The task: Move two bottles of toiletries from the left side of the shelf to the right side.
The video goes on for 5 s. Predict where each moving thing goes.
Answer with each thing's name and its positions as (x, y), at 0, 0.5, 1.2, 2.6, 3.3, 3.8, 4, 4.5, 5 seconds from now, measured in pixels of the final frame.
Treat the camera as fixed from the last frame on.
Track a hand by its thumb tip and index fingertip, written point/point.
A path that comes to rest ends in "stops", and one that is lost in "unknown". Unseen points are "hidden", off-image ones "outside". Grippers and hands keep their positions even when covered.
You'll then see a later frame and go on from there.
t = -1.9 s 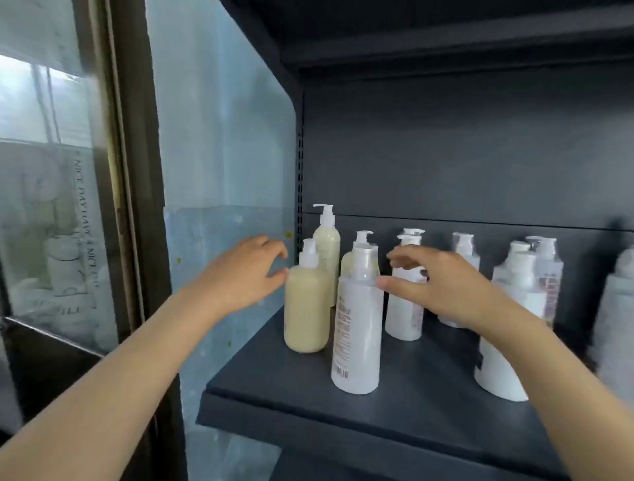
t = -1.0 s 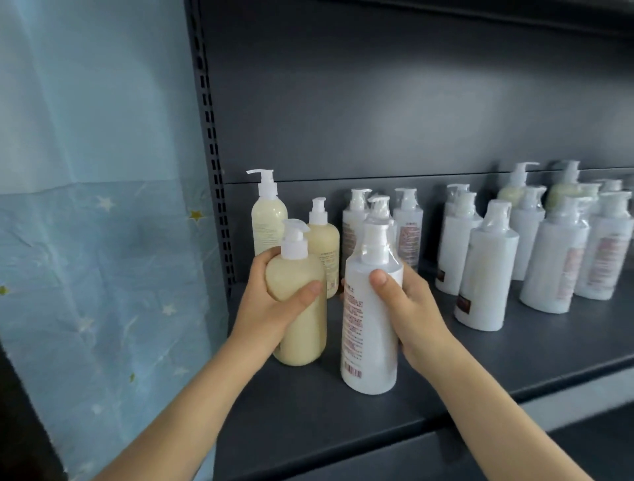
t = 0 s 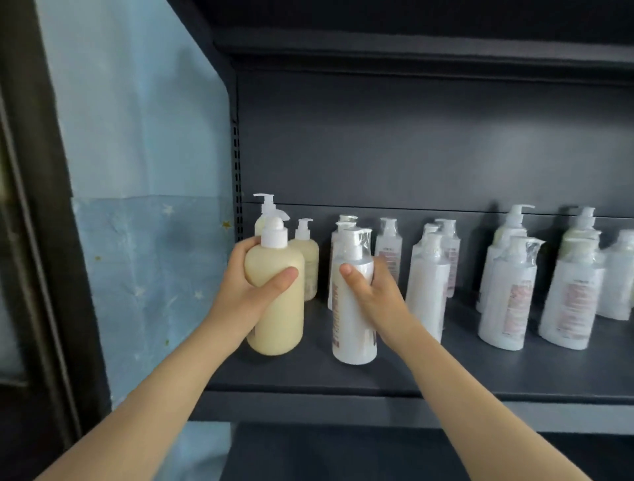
squat beige pump bottle: (274, 295) (258, 290) (494, 311) outside outside outside outside outside outside
white pump bottle with red label: (354, 303) (361, 292) (575, 329) (632, 325) stops
left hand: (301, 267)/(272, 237) (285, 268)/(255, 232) (526, 290)/(471, 241) outside outside outside outside outside outside
right hand: (339, 261)/(345, 259) (352, 248)/(352, 244) (584, 277)/(543, 269) outside outside outside outside outside outside

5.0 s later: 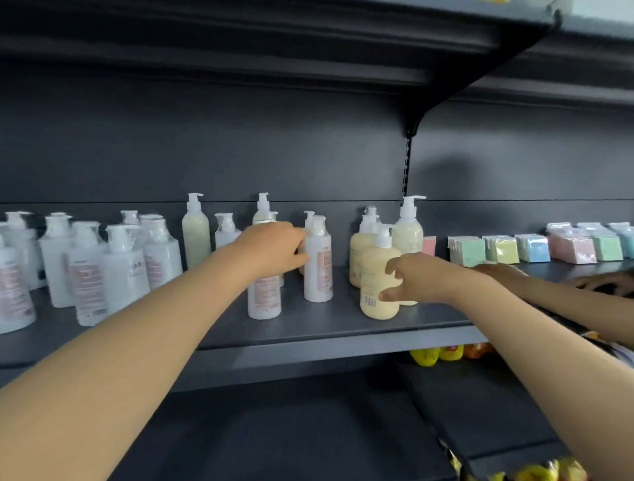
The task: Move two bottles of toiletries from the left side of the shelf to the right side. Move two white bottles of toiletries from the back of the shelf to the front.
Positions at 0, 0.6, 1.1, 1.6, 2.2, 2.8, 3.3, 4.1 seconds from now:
white pump bottle with red label: (271, 250) (271, 250) (271, 250) (274, 236) (270, 229) (231, 235) (153, 278) (85, 304)
white pump bottle with red label: (318, 263) (318, 263) (318, 263) (318, 267) (312, 269) (319, 253) (251, 278) (192, 291)
left hand: (308, 250)/(298, 246) (241, 213)/(232, 214) (275, 206)/(268, 204) (283, 220)/(279, 220) (278, 213)/(278, 216) (237, 181)/(237, 184) (136, 200)/(137, 210) (56, 231)/(58, 241)
right hand: (376, 294)/(388, 277) (319, 231)/(332, 216) (311, 225)/(316, 211) (301, 233)/(312, 234) (300, 221)/(299, 232) (297, 193)/(311, 217) (218, 198)/(227, 226) (147, 229)/(157, 247)

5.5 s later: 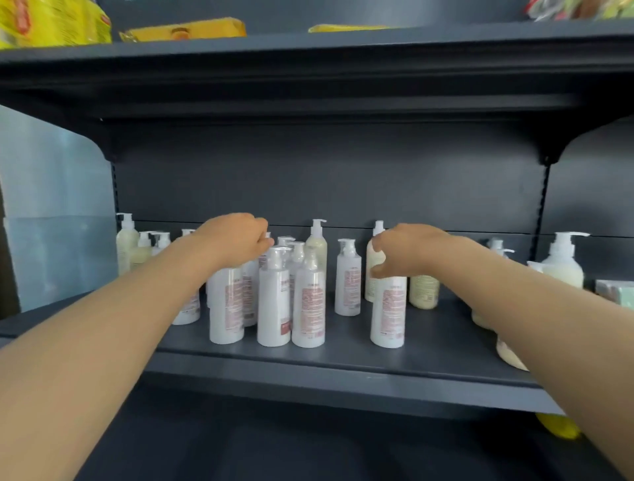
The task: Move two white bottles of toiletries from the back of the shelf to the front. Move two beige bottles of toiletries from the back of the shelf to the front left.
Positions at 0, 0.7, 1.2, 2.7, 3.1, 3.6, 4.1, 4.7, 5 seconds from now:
tall pale beige pump bottle: (316, 248) (316, 248) (315, 259) (319, 240) (324, 213) (358, 229) (288, 322) outside outside
tall pale beige pump bottle: (374, 263) (374, 263) (371, 260) (376, 247) (393, 229) (462, 244) (423, 320) (145, 306) (106, 286)
left hand: (274, 235)/(258, 242) (325, 215)/(315, 214) (326, 219)/(313, 217) (331, 212)/(332, 199) (338, 172)/(334, 173) (376, 169)/(372, 175) (314, 234)/(296, 232) (30, 217)/(24, 200) (11, 212)/(7, 198)
right hand: (367, 269)/(380, 255) (381, 227)/(395, 222) (367, 234)/(386, 235) (371, 214)/(374, 219) (385, 189)/(391, 201) (445, 188)/(451, 199) (391, 241)/(402, 263) (130, 218)/(148, 241) (90, 220)/(101, 234)

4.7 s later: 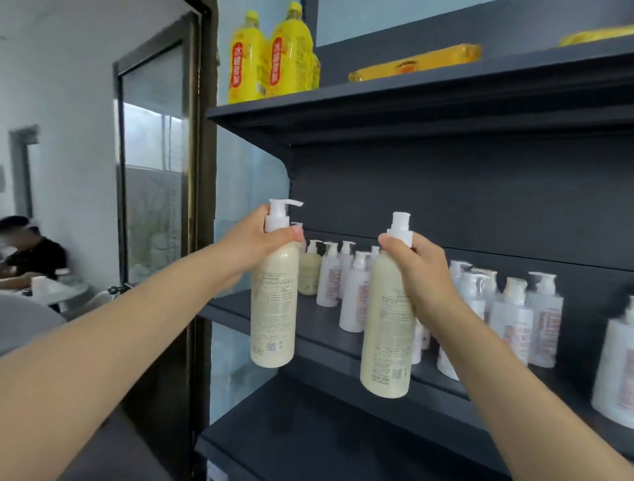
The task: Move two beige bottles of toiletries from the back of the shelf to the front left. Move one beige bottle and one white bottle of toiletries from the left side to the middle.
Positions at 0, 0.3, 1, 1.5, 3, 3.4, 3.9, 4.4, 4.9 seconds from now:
tall pale beige pump bottle: (274, 298) (246, 272) (265, 253) (274, 259) (272, 247) stops
tall pale beige pump bottle: (389, 317) (324, 289) (311, 265) (305, 272) (314, 272) stops
squat beige pump bottle: (309, 271) (309, 271) (309, 271) (309, 271) (309, 271) (309, 273) (282, 271) (257, 270) (253, 261)
white pump bottle with red label: (330, 278) (330, 278) (330, 278) (330, 278) (330, 278) (330, 278) (330, 278) (330, 279) (315, 271)
left hand: (307, 228)/(296, 213) (269, 220)/(261, 209) (282, 224)/(282, 217) (292, 234)/(292, 231) (308, 240)/(308, 233) (319, 247)/(316, 251) (294, 247)/(290, 252) (267, 242)/(270, 249) (261, 233)/(269, 237)
right hand: (379, 235)/(393, 257) (317, 231)/(323, 243) (312, 226)/(316, 235) (308, 239)/(315, 245) (302, 236)/(316, 238) (309, 237)/(319, 236) (310, 239)/(325, 237) (319, 254)/(331, 248) (304, 247)/(310, 242)

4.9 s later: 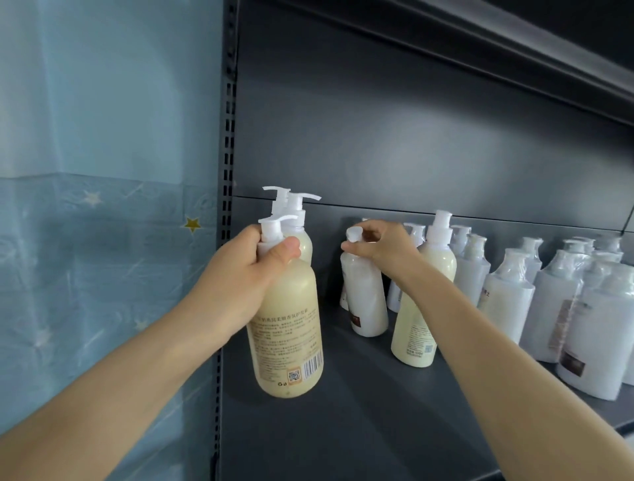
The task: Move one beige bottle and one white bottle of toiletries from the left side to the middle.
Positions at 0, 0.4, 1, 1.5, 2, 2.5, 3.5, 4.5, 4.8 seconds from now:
squat beige pump bottle: (285, 319) (289, 327) (332, 331) outside outside outside outside stops
white pump bottle with red label: (365, 288) (358, 292) (415, 337) outside outside outside outside outside outside
left hand: (293, 234)/(296, 239) (300, 241)/(304, 248) (346, 235)/(346, 245) outside outside outside outside outside outside
right hand: (341, 244)/(347, 231) (329, 247)/(348, 261) (404, 254)/(396, 271) outside outside outside outside outside outside

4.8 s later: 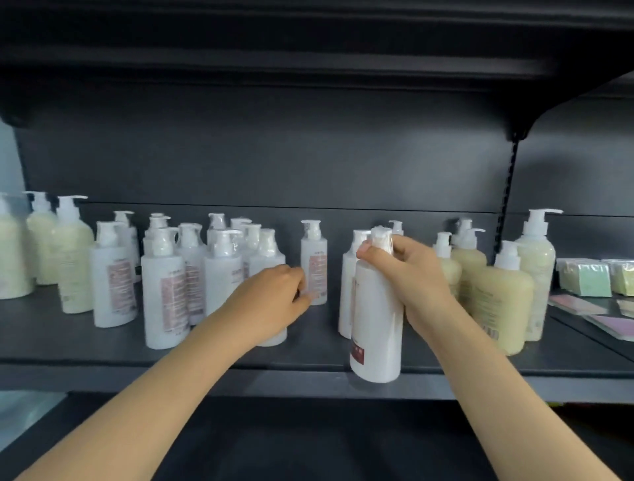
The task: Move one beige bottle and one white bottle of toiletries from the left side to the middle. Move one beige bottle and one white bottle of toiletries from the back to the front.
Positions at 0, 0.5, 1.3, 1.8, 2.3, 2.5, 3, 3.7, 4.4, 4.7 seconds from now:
white pump bottle with red label: (377, 312) (298, 306) (305, 319) (305, 319) (305, 319) hidden hidden hidden hidden hidden
white pump bottle with red label: (463, 230) (463, 230) (463, 230) (463, 230) (463, 230) (463, 230) (466, 243) (474, 250) (602, 276) outside
left hand: (313, 288)/(303, 285) (284, 299)/(289, 298) (291, 305)/(285, 307) (448, 253)/(420, 254) (454, 192)/(440, 196) (443, 184)/(425, 188) (422, 206)/(413, 210) (474, 206)/(465, 210) (565, 218)/(544, 225) (562, 236)/(534, 230)
right hand: (356, 245)/(366, 265) (285, 247)/(290, 261) (332, 294)/(344, 285) (588, 295)/(567, 266) (547, 196)/(544, 185) (522, 180)/(522, 175) (462, 224)/(464, 223) (473, 223)/(475, 228) (602, 208)/(588, 222) (628, 221)/(613, 236)

